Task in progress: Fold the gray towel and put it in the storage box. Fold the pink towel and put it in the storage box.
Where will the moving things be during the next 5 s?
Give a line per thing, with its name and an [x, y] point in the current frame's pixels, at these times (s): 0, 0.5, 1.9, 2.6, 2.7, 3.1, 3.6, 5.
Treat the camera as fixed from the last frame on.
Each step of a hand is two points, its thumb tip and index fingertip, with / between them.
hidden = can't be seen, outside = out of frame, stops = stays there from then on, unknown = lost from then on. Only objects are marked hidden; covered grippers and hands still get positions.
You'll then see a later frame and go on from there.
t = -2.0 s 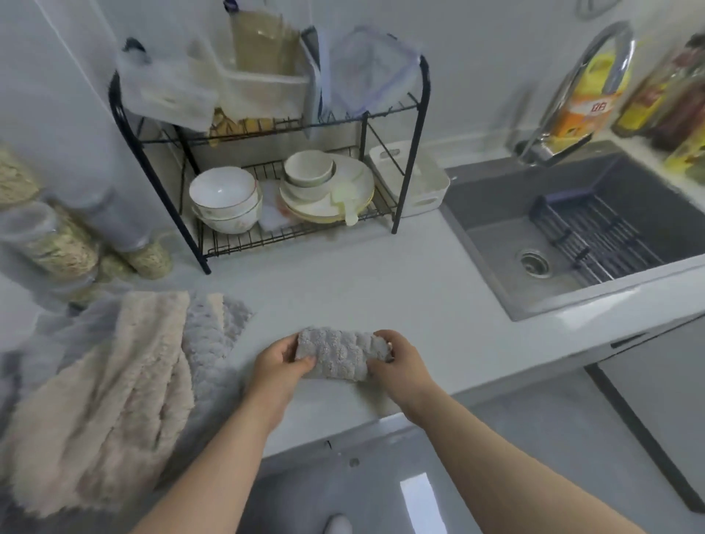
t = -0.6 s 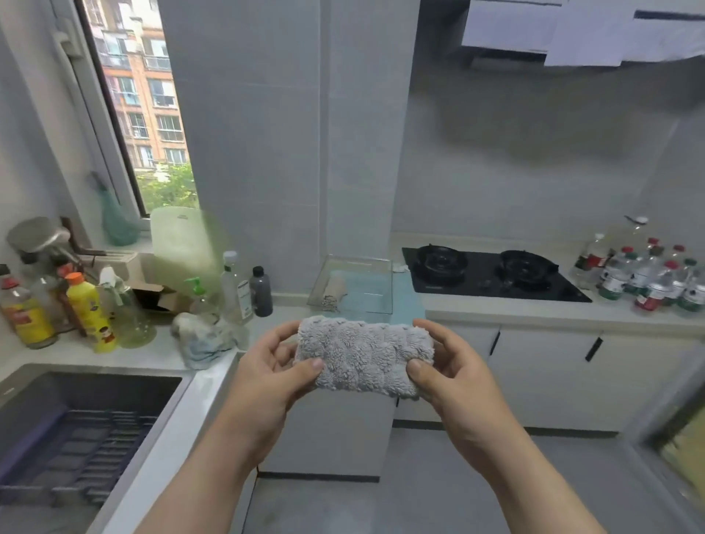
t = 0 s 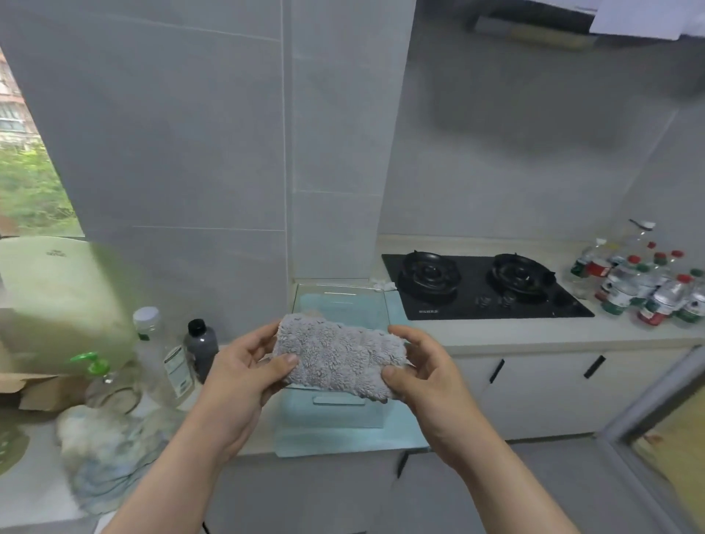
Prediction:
gray towel: [339, 357] [351, 310] [334, 341] [329, 341] [328, 335] [328, 338] [328, 338] hidden
left hand: [296, 364]/[293, 329] [324, 288]/[332, 273] [287, 317]/[293, 326] [281, 312]/[291, 324] [281, 310]/[290, 322] [272, 280]/[280, 288] [230, 277]/[234, 279] unknown
right hand: [377, 374]/[384, 332] [374, 316]/[359, 269] [339, 317]/[330, 323] [333, 302]/[324, 321] [334, 302]/[321, 317] [327, 267]/[321, 272] [319, 251]/[301, 250] unknown

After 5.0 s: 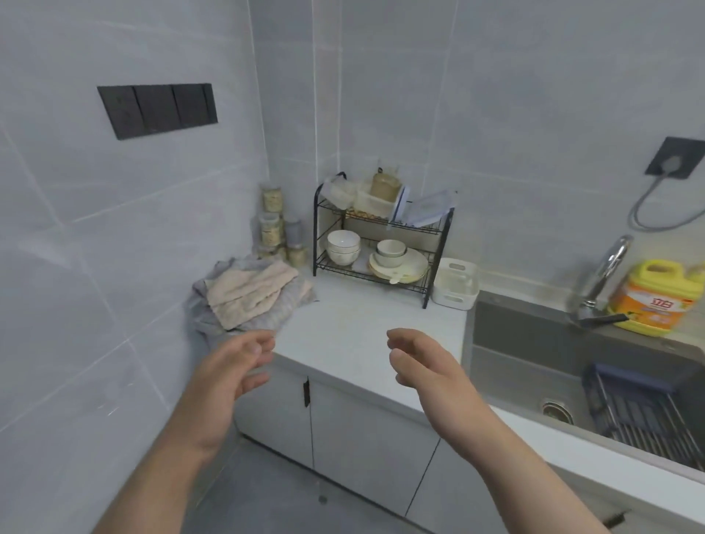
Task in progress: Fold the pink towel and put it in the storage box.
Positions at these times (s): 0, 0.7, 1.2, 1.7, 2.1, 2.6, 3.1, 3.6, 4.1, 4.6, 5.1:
pink towel: [249, 293] [249, 293] [249, 293] [247, 297] [248, 299] [231, 291] [293, 312] [332, 285] [338, 339] [343, 333] [361, 342]
left hand: [253, 347]/[274, 333] [242, 253]/[247, 254] [228, 241]/[229, 247] [223, 277]/[225, 274] [225, 277]/[219, 278] [210, 259]/[213, 258] [264, 248]/[264, 248] [307, 248]/[313, 249] [297, 340]/[303, 345] [314, 346]/[329, 318] [338, 291]/[339, 293]
right hand: [391, 347]/[384, 328] [322, 257]/[319, 250] [286, 240]/[284, 238] [268, 251]/[270, 255] [285, 256]/[282, 261] [303, 269]/[299, 266] [345, 274]/[348, 271] [391, 284]/[392, 280] [389, 380]/[381, 372] [355, 353]/[375, 336] [409, 313]/[408, 302]

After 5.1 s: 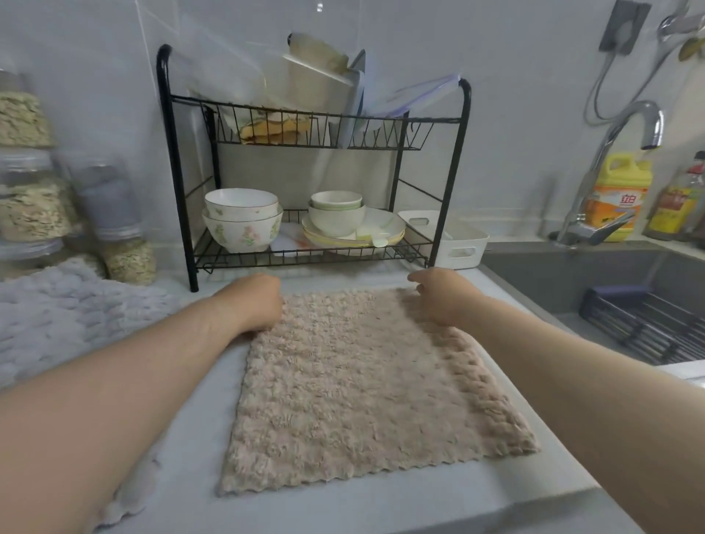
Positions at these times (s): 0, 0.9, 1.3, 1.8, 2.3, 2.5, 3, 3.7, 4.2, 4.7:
pink towel: [361, 385] [386, 416] [374, 422] [379, 420] [394, 417] [414, 405] [456, 395] [388, 425] [397, 387] [381, 399]
left hand: [272, 300]/[271, 305] [235, 398]/[250, 395] [212, 469]/[237, 477] [254, 446]/[232, 473] [303, 407]/[306, 370] [381, 436]/[378, 348] [444, 433]/[410, 346] [268, 379]/[257, 368] [263, 386]/[252, 375] [267, 385]/[256, 359]
right hand: [430, 290]/[411, 276] [516, 379]/[496, 376] [532, 444]/[501, 432] [493, 365]/[506, 387] [482, 383]/[483, 384] [502, 382]/[477, 359] [545, 356]/[542, 345] [353, 358]/[361, 360] [313, 399]/[325, 357] [416, 400]/[438, 408]

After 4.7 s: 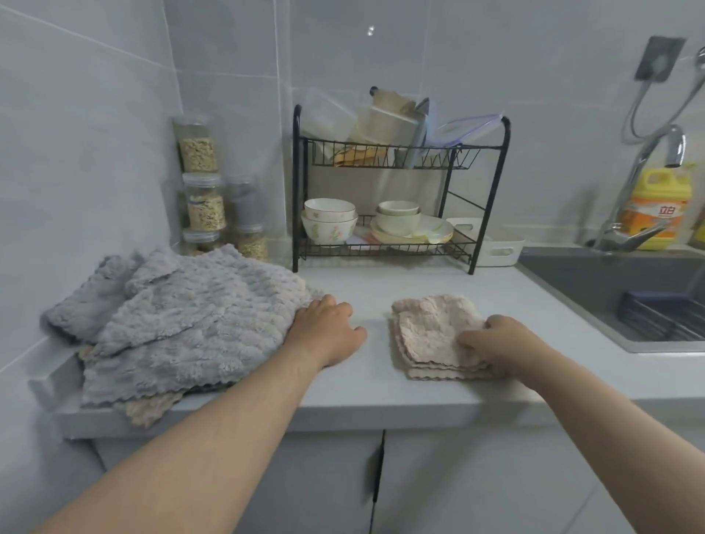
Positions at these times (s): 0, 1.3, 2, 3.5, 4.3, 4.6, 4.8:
pink towel: [438, 336] [432, 312] [431, 317] [434, 322] [504, 197] outside outside
left hand: [360, 326]/[348, 314] [402, 312]/[408, 294] [403, 318]/[413, 299] [411, 325]/[418, 306] [460, 207]/[467, 186] outside/[671, 65] outside
right hand: [462, 339]/[477, 346] [467, 324]/[454, 303] [464, 322]/[459, 310] [456, 317]/[460, 297] [553, 196]/[551, 189] outside outside

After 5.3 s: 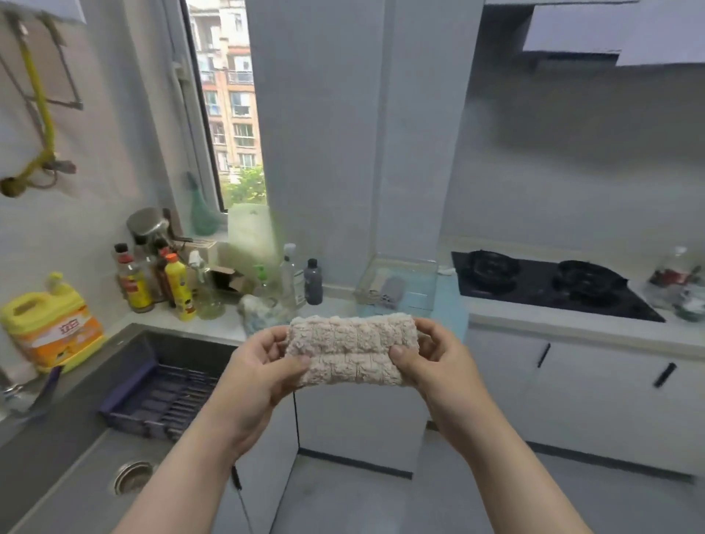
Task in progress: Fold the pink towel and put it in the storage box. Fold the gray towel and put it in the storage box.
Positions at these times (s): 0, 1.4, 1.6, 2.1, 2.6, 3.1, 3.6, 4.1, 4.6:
pink towel: [352, 349] [414, 258] [414, 258] [416, 290] [406, 290] stops
left hand: [309, 366]/[306, 332] [405, 244]/[404, 243] [397, 245]/[398, 248] [372, 271]/[375, 266] [370, 263]/[374, 259] [363, 262]/[369, 264] [356, 248]/[363, 250] [343, 232]/[351, 236] [310, 281]/[314, 283]
right hand: [390, 354]/[397, 327] [417, 257]/[410, 239] [416, 259]/[414, 244] [407, 296]/[413, 284] [401, 279]/[408, 284] [401, 279]/[390, 281] [403, 257]/[403, 261] [399, 226]/[392, 222] [348, 253]/[339, 247]

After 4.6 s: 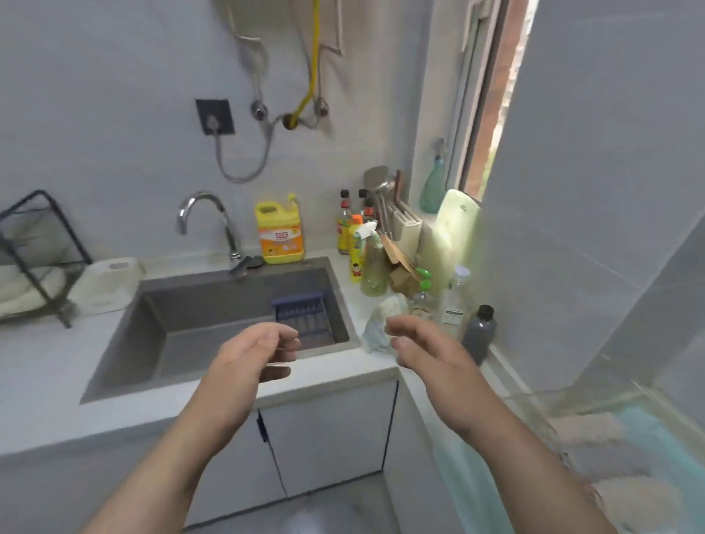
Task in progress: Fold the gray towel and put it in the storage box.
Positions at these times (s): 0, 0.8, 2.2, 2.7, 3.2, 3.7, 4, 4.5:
left hand: [274, 332]/[297, 338] outside outside outside outside outside outside outside
right hand: [396, 339]/[384, 318] outside outside outside outside outside outside outside

